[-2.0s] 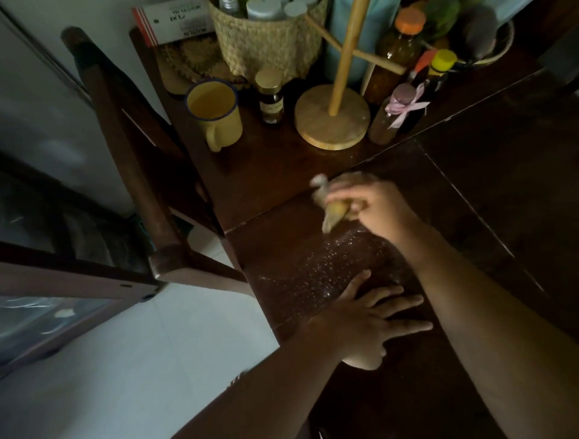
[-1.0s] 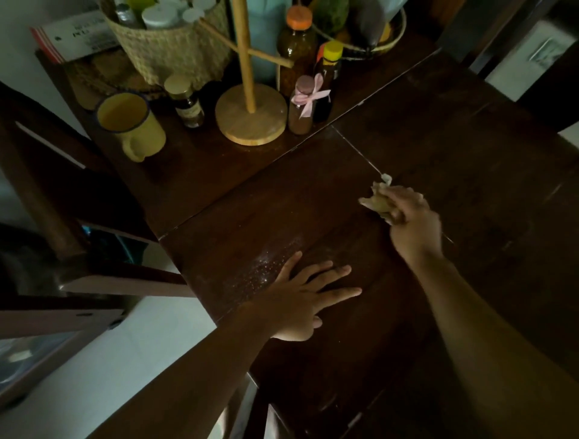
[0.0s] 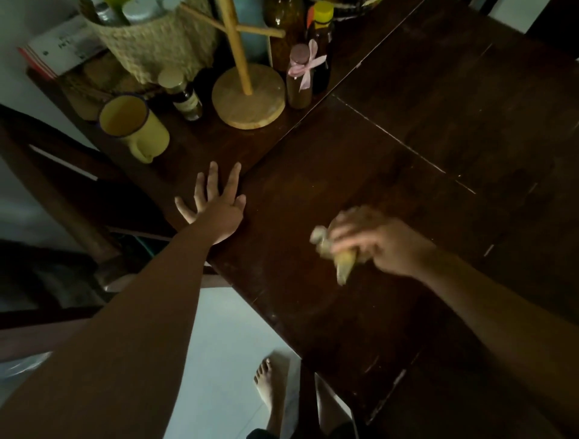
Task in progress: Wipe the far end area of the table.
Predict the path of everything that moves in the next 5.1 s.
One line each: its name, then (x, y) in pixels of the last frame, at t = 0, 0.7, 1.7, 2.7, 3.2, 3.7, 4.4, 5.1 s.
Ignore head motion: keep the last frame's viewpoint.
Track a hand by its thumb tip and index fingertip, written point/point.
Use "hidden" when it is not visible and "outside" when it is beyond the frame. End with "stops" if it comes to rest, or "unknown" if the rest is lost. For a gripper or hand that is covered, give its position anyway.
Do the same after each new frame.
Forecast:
yellow rag: (338, 249) (272, 244) (397, 231) (484, 322) (419, 324) (327, 242) (306, 228) (511, 97)
left hand: (241, 193)/(236, 163) (241, 195)/(237, 163) (240, 194)/(237, 163) (318, 324)/(315, 274) (318, 315)/(304, 260) (320, 315)/(306, 265) (321, 315)/(288, 255) (337, 278)/(344, 206)
right hand: (361, 249)/(331, 238) (300, 253)/(266, 232) (413, 245)/(396, 215) (505, 334)/(482, 305) (445, 326)/(412, 317) (348, 244)/(319, 234) (330, 235)/(301, 219) (515, 108)/(514, 82)

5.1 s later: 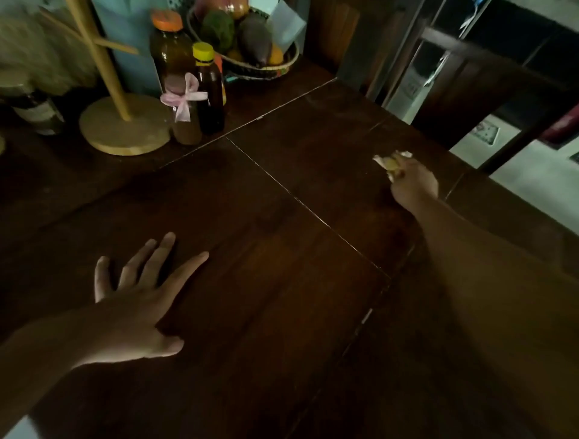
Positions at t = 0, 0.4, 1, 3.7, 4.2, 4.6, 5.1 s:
yellow rag: (393, 166) (211, 233) (108, 174) outside outside outside outside
left hand: (186, 347)/(203, 250) (193, 342)/(204, 247) (118, 307)/(124, 263) outside outside outside outside
right hand: (396, 175)/(394, 153) (234, 238)/(198, 221) (120, 187)/(103, 154) outside outside outside outside

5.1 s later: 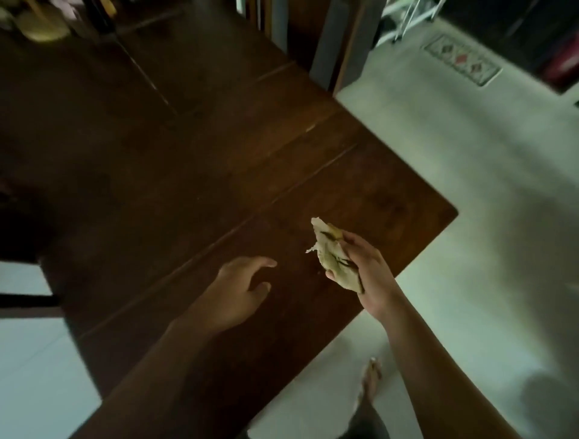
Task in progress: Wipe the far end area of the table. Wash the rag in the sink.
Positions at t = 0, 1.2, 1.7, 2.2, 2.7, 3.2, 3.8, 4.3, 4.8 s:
yellow rag: (336, 256) outside outside outside outside outside outside outside outside
left hand: (271, 282)/(277, 261) outside outside outside outside outside outside outside outside
right hand: (341, 242)/(330, 235) outside outside outside outside outside outside outside outside

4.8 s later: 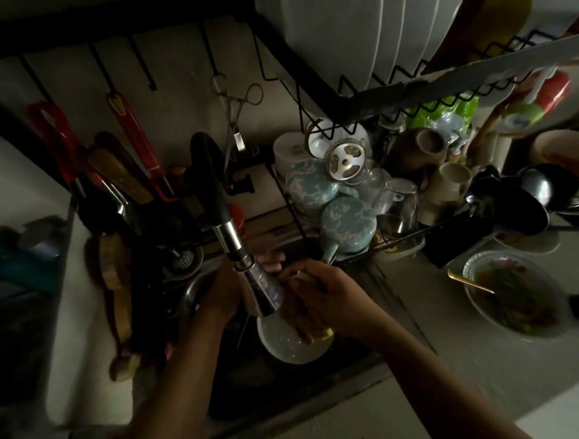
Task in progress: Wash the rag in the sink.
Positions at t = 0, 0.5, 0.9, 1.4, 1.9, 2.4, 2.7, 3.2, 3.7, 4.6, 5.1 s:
yellow rag: (303, 317) (288, 343) (287, 338) (277, 324) (279, 326) (279, 323) (283, 321) (284, 321) (286, 318) (287, 314) (286, 322)
left hand: (264, 257)/(271, 258) (277, 323)/(277, 303) (265, 317)/(272, 303) (268, 333)/(248, 303) (271, 324)/(268, 304) (276, 323)/(277, 305) (276, 335)/(278, 324) (279, 329)/(286, 313) (273, 328)/(278, 309) (287, 336)/(283, 320) (285, 336)/(282, 333)
right hand: (293, 279)/(281, 276) (291, 311)/(277, 298) (288, 304)/(280, 314) (289, 317)/(281, 300) (293, 330)/(281, 312) (287, 310)/(279, 306) (281, 311)/(278, 300) (293, 308)/(286, 306) (291, 312)/(283, 298) (285, 302)/(281, 296) (290, 318)/(280, 318)

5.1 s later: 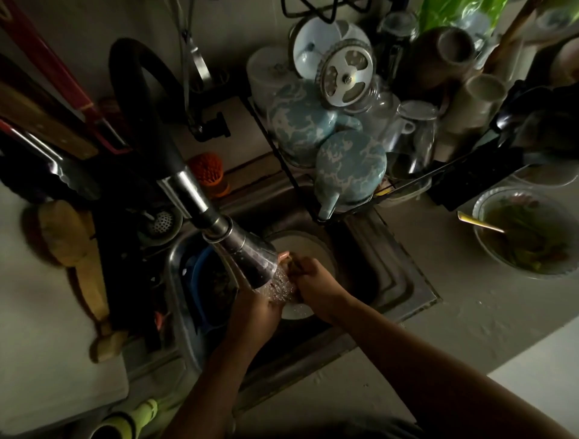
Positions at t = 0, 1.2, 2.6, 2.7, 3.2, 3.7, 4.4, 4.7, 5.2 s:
yellow rag: (282, 281) (281, 287) (283, 287) (286, 286) (290, 276) (281, 279) (296, 269) (293, 273) (295, 282)
left hand: (282, 296)/(279, 292) (256, 285)/(250, 275) (277, 283)/(278, 270) (294, 298)/(295, 278) (292, 279)/(286, 268) (259, 284)/(258, 275) (274, 266)/(263, 255) (281, 287)/(279, 269) (292, 290)/(288, 278)
right hand: (286, 277)/(275, 279) (281, 273)/(276, 265) (287, 277)/(286, 261) (291, 263)/(291, 263) (295, 276)/(294, 275) (287, 284)/(291, 286) (296, 285)/(302, 260) (295, 281)/(297, 251) (299, 276)/(297, 269)

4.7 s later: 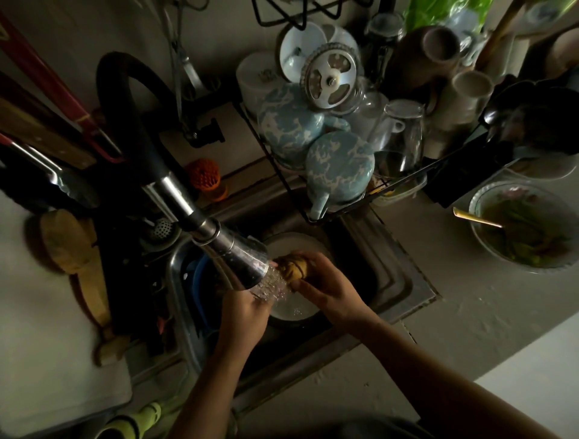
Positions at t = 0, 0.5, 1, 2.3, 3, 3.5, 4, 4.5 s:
yellow rag: (289, 273) (292, 282) (287, 282) (285, 276) (288, 293) (293, 287) stops
left hand: (278, 288)/(276, 270) (289, 290)/(285, 279) (262, 284)/(259, 275) (267, 270)/(262, 259) (260, 293)/(268, 278) (275, 291)/(273, 280) (272, 283)/(276, 280) (286, 282)/(284, 280)
right hand: (291, 281)/(293, 251) (296, 276)/(294, 269) (285, 281)/(289, 281) (293, 277)/(290, 271) (287, 287)/(281, 272) (297, 276)/(289, 273) (297, 268)/(290, 278) (294, 274)/(288, 266)

